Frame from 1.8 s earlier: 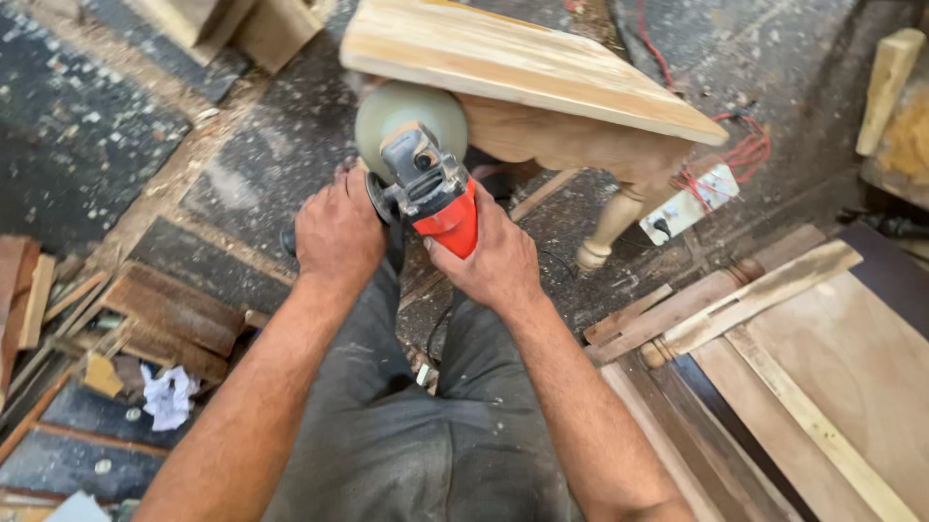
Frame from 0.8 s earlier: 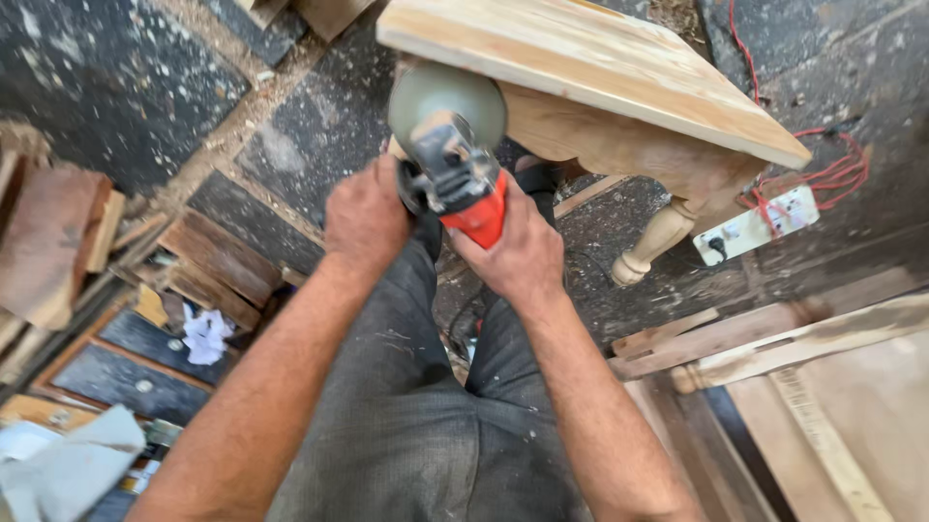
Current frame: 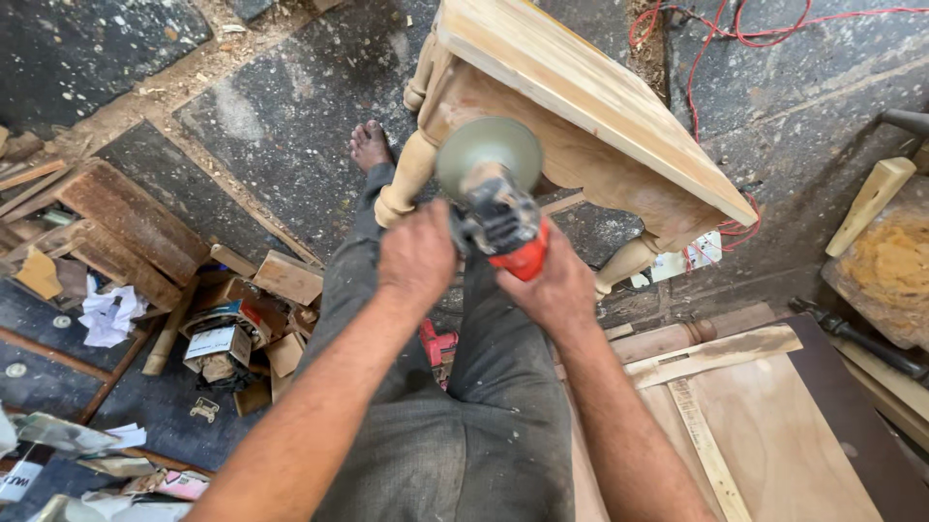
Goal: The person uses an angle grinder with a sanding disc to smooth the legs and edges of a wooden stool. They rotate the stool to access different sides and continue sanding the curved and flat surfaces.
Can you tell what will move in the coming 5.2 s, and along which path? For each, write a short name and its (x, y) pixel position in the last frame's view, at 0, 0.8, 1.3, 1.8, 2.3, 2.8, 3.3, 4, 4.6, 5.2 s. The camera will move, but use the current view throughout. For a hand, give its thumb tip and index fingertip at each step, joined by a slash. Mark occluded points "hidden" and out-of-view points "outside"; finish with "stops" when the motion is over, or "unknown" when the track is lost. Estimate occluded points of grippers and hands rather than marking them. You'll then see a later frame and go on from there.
red angle grinder with sanding disc: (508, 229) (502, 206) (494, 196) (563, 231) (694, 299) (677, 310) (713, 341) (694, 335) (706, 364) (715, 343)
left hand: (445, 232)/(441, 219) (431, 200)/(430, 185) (426, 200)/(421, 172) (491, 204)/(493, 194) (634, 264)/(640, 258) (640, 276)/(645, 277) (686, 298)/(690, 296) (668, 300)/(671, 296) (682, 338)/(681, 331) (708, 347)/(706, 327)
right hand: (506, 274)/(549, 220) (493, 249)/(540, 194) (489, 249)/(539, 191) (537, 268)/(603, 229) (669, 321)/(705, 302) (649, 323)/(687, 308) (690, 337)/(715, 327) (676, 344)/(701, 335) (676, 372)/(693, 358) (679, 356)/(684, 335)

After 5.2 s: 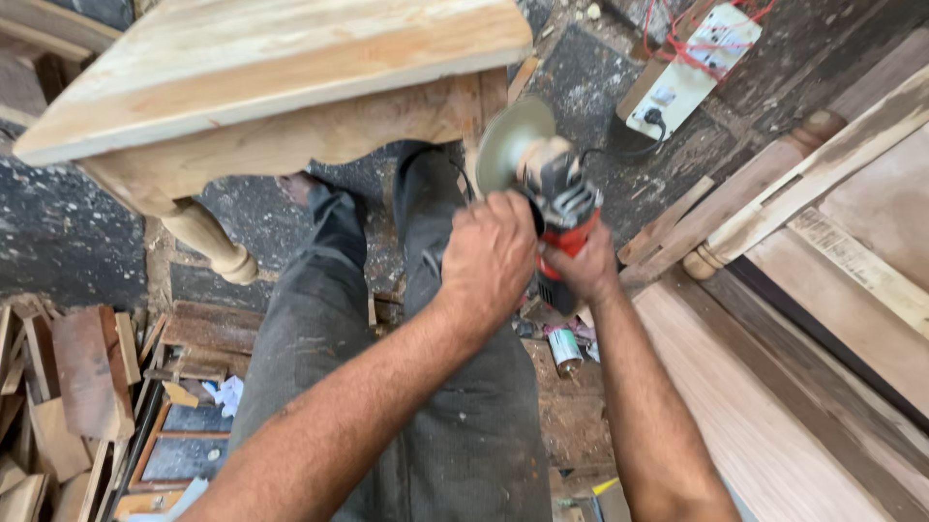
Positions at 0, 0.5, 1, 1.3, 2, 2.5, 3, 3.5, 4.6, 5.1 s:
red angle grinder with sanding disc: (563, 210) (523, 199) (551, 208) (559, 211) (151, 262) (271, 320) (585, 347) (582, 276) (261, 125) (638, 288)
wooden stool with turned legs: (290, 113) (290, 113) (290, 113) (290, 113) (290, 113) (290, 113) (290, 113) (290, 113) (199, 43) (214, 69)
left hand: (517, 236)/(500, 213) (446, 199)/(445, 186) (472, 215)/(471, 203) (484, 205)/(482, 204) (111, 296)/(96, 280) (207, 331)/(203, 326) (467, 184)/(420, 138) (270, 268)/(264, 259) (186, 240)/(155, 219) (427, 169)/(374, 122)
right hand: (540, 248)/(553, 211) (512, 230)/(555, 180) (523, 251)/(556, 223) (535, 249)/(567, 221) (180, 308)/(175, 240) (290, 346)/(313, 306) (551, 360)/(575, 351) (554, 288)/(578, 275) (245, 192)/(301, 148) (610, 295)/(628, 272)

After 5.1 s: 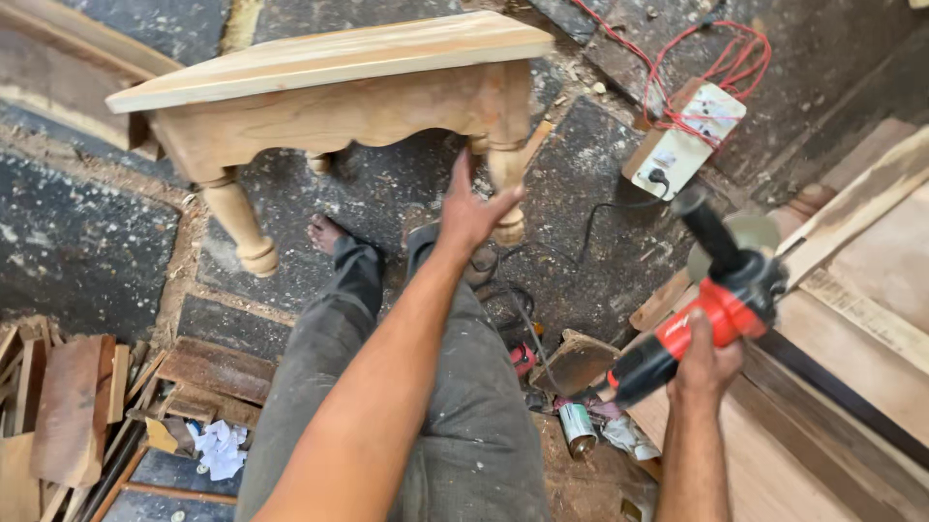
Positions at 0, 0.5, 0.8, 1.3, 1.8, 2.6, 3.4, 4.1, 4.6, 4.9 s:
red angle grinder with sanding disc: (721, 304) (658, 368) (624, 355) (395, 137) (330, 133) (229, 143) (524, 110) (274, 122) (572, 171) (357, 254)
wooden stool with turned legs: (348, 104) (440, 55) (378, 82) (373, 106) (428, 87) (385, 85) (371, 111) (400, 72) (399, 125) (349, 123)
left hand: (513, 189)/(466, 154) (406, 148)/(382, 132) (293, 187)/(272, 163) (318, 261)/(289, 230) (331, 248)/(313, 233) (305, 226)/(301, 193) (322, 249)/(301, 226) (316, 237)/(298, 216) (332, 261)/(308, 240) (231, 321)/(164, 293)
right hand: (693, 312)/(708, 290) (640, 367)/(654, 359) (601, 363)/(626, 352) (361, 170)/(389, 148) (302, 188)/(357, 160) (211, 188)/(280, 135) (482, 127)/(521, 115) (264, 187)/(328, 128) (538, 192)/(566, 170) (342, 293)/(376, 259)

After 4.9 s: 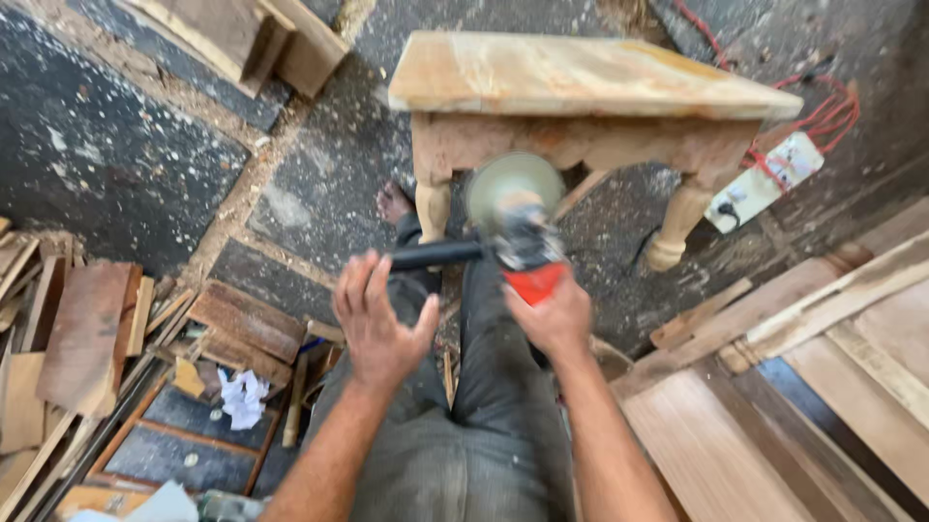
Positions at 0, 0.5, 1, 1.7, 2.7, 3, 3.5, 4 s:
red angle grinder with sanding disc: (528, 252) (468, 246) (457, 201) (733, 214) (578, 199) (796, 219) (465, 221) (421, 211)
left hand: (426, 297)/(386, 260) (411, 246)/(407, 231) (395, 206)/(389, 197) (663, 198)/(665, 183) (514, 201)/(518, 195) (730, 177)/(740, 168) (404, 239)/(400, 227) (369, 247)/(361, 226)
right hand: (507, 287)/(544, 261) (455, 277)/(494, 232) (447, 252)/(492, 202) (702, 253)/(741, 226) (575, 251)/(622, 194) (753, 242)/(781, 226) (468, 269)/(505, 215) (427, 264)/(447, 210)

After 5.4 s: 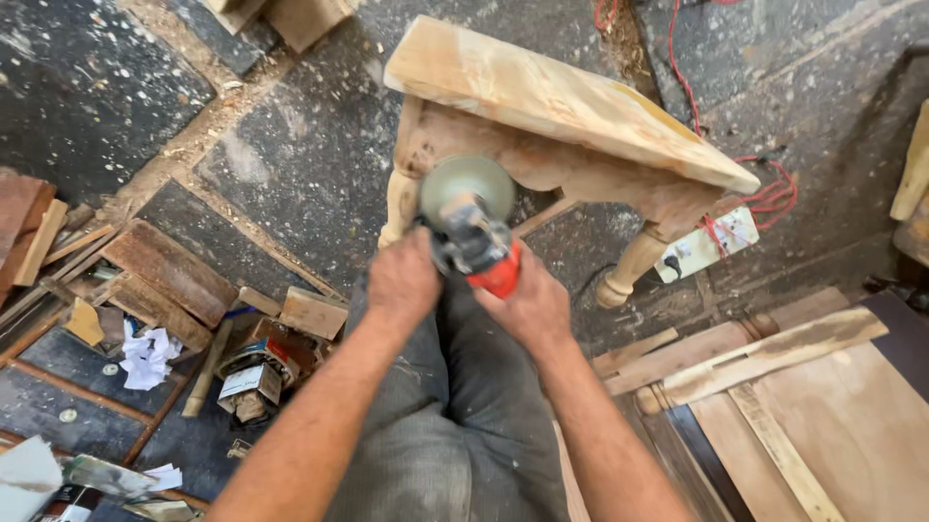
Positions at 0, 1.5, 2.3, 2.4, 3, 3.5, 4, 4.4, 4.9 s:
red angle grinder with sanding disc: (482, 246) (472, 206) (693, 292) (717, 289) (702, 269) (698, 308) (686, 302) (700, 288) (695, 300)
left hand: (424, 245)/(423, 230) (435, 213)/(430, 206) (659, 268)/(661, 259) (668, 258)/(670, 252) (658, 253)/(658, 244) (671, 281)/(669, 270) (641, 277)/(642, 269) (655, 261)/(659, 255) (654, 268)/(654, 263)
right hand: (473, 283)/(516, 228) (456, 262)/(514, 218) (678, 307)/(712, 290) (682, 303)/(721, 293) (680, 299)/(711, 284) (677, 319)/(702, 304) (668, 319)/(701, 300) (678, 305)/(709, 289) (666, 309)/(692, 304)

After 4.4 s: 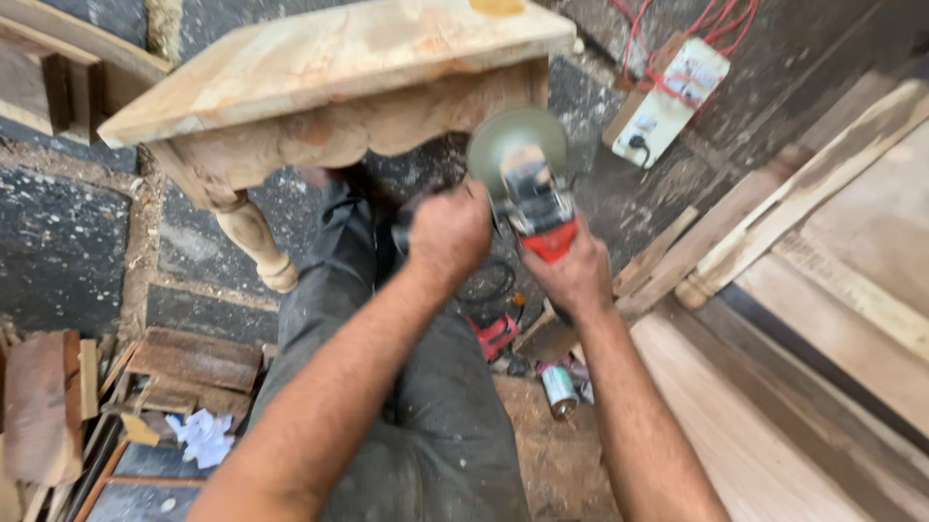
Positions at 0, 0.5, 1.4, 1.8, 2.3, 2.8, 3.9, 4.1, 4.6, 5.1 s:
red angle grinder with sanding disc: (540, 213) (546, 227) (548, 239) (543, 245) (566, 221) (500, 212) (261, 305) (259, 329) (137, 301) (226, 367)
left hand: (476, 211)/(474, 204) (480, 219)/(477, 213) (484, 239)/(483, 231) (485, 232)/(481, 225) (503, 212)/(500, 206) (435, 209)/(431, 200) (228, 328)/(227, 319) (229, 347)/(230, 337) (144, 316)/(133, 312) (223, 392)/(204, 372)
right hand: (520, 247)/(556, 206) (516, 255)/(553, 229) (528, 276)/(563, 248) (521, 266)/(563, 223) (536, 248)/(575, 222) (479, 244)/(520, 202) (257, 345)/(259, 284) (255, 372)/(258, 308) (140, 365)/(116, 283) (221, 430)/(216, 347)

